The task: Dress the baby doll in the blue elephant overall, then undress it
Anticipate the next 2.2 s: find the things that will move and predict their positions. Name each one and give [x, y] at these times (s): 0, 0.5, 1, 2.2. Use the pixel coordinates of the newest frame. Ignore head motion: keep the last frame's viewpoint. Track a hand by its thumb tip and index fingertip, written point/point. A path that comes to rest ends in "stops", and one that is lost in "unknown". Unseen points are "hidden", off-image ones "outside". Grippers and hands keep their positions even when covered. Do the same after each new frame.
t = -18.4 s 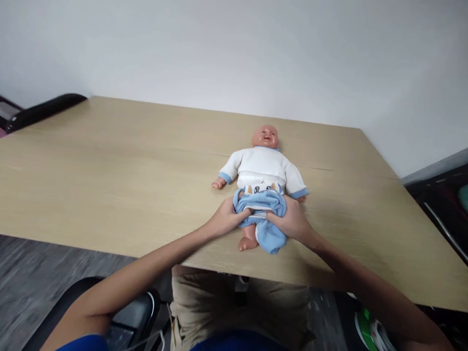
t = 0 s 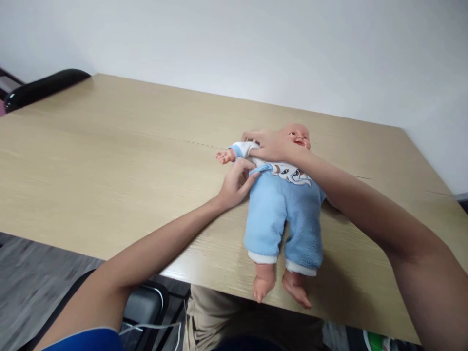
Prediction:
left hand: [259, 172]/[256, 174] [250, 175]/[253, 169] [248, 157]/[245, 163] [264, 154]/[256, 155]
right hand: [252, 154]/[244, 149] [264, 157]/[254, 153] [261, 164]/[264, 163] [269, 155]/[275, 156]

